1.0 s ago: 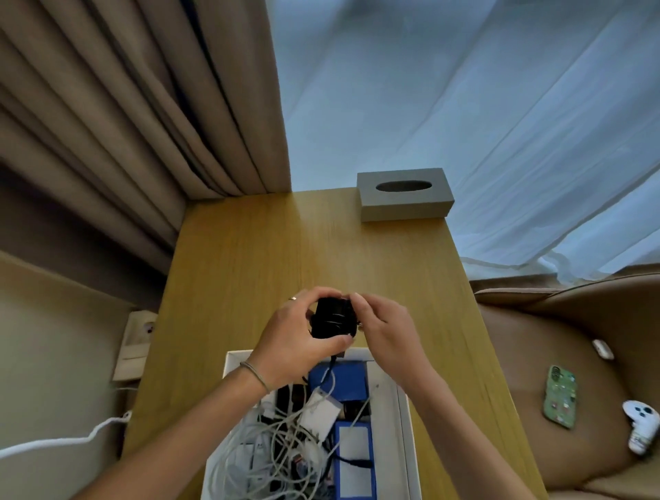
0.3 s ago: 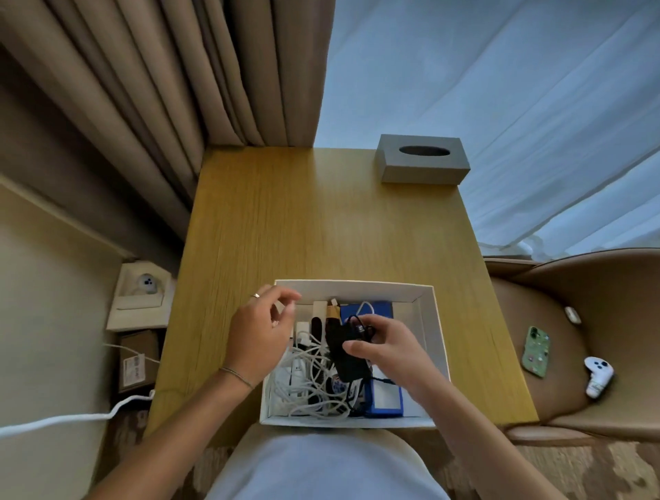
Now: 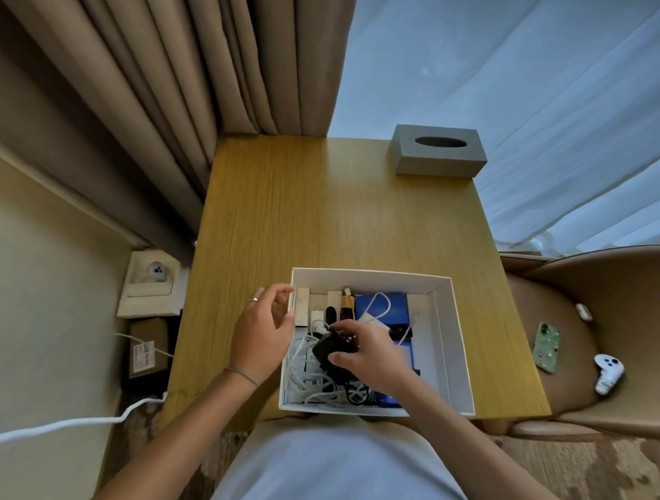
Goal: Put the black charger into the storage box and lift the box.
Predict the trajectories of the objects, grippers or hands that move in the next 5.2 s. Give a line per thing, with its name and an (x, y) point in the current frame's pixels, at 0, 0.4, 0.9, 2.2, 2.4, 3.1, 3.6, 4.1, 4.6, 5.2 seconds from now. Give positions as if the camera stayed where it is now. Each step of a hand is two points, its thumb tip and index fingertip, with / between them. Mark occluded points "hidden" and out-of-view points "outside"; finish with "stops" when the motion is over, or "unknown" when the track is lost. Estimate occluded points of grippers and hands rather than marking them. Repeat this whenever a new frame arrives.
black charger with cable: (334, 357) (334, 361) outside stops
white storage box: (373, 345) (373, 345) (370, 345) (442, 402) (474, 492) outside hidden hidden hidden hidden
left hand: (292, 311)/(293, 290) (296, 318)/(285, 293) (290, 331)/(288, 316) (377, 317)/(406, 280) (417, 375)/(461, 341) outside unknown
right hand: (329, 353)/(330, 322) (336, 336)/(342, 316) (452, 336)/(452, 355) outside outside unknown

